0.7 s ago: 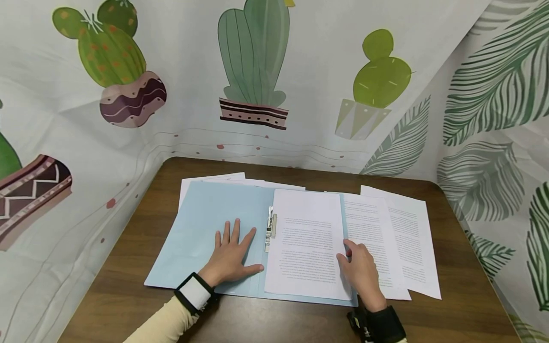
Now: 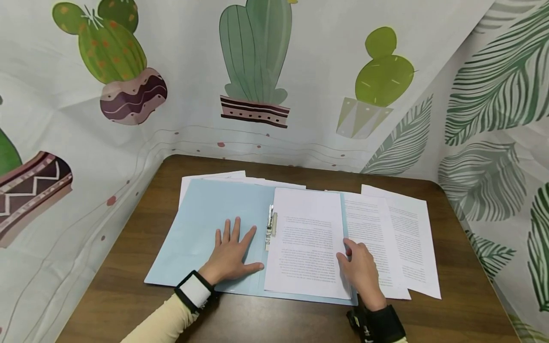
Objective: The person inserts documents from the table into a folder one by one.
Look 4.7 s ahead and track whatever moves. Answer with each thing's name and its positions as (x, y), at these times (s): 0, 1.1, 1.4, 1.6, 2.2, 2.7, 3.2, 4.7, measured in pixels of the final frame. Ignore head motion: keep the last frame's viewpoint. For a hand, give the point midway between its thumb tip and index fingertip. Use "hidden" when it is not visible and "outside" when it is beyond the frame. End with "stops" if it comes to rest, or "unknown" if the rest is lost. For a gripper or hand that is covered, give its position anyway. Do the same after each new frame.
right hand: (337, 247) (350, 237) (367, 232) (380, 231) (414, 235) (429, 235) (426, 238) (416, 245)

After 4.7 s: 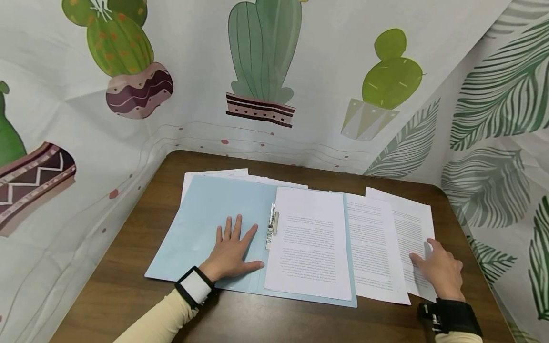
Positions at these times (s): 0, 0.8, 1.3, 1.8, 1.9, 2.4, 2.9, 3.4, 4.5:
printed white sheet: (411, 240) (412, 240) (412, 240) (413, 240) (415, 239) (421, 236) (437, 227) (458, 220) (428, 217)
right hand: (417, 249) (422, 248) (433, 250) (436, 250) (439, 250) (459, 242) (486, 233) (517, 229) (478, 225)

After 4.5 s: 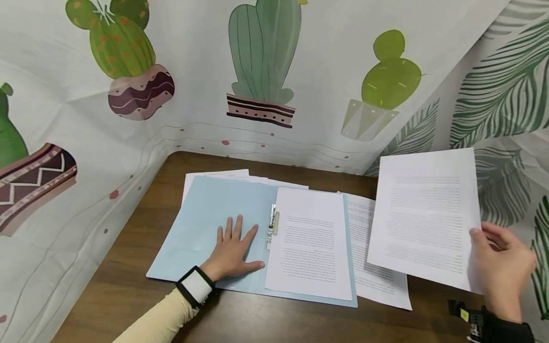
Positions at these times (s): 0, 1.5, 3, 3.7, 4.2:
printed white sheet: (425, 217) (342, 238) (313, 239) stops
right hand: (477, 225) (376, 236) (346, 236) (342, 237) (340, 239)

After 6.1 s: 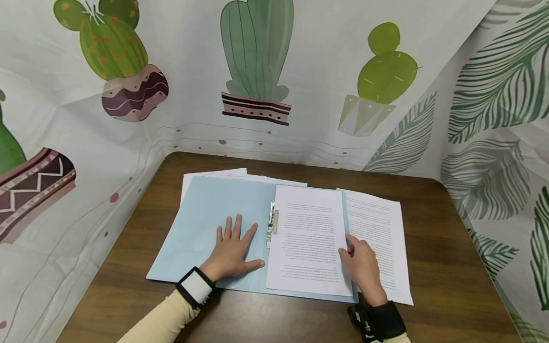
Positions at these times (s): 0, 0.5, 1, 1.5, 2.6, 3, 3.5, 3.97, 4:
right hand: (340, 242) (339, 243) (339, 244) (339, 244) (375, 224) (394, 224) (411, 226) stops

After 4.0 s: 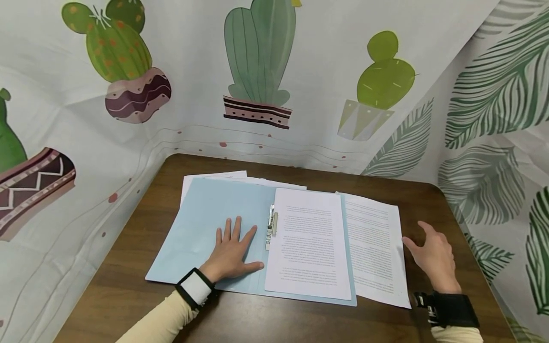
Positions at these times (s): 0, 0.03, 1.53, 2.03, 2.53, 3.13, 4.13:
printed white sheet: (373, 248) (373, 248) (373, 246) (375, 245) (386, 239) (411, 226) (420, 212)
right hand: (410, 231) (409, 232) (389, 235) (400, 233) (421, 230) (458, 219) (469, 210)

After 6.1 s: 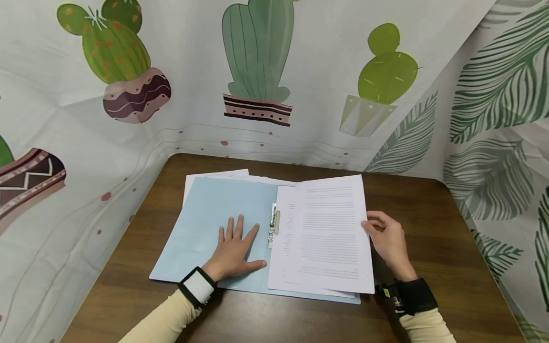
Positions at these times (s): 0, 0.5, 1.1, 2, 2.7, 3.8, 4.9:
printed white sheet: (329, 233) (317, 235) (312, 236) stops
right hand: (360, 218) (347, 219) (341, 219) (339, 221) (339, 226) (337, 223) (312, 243)

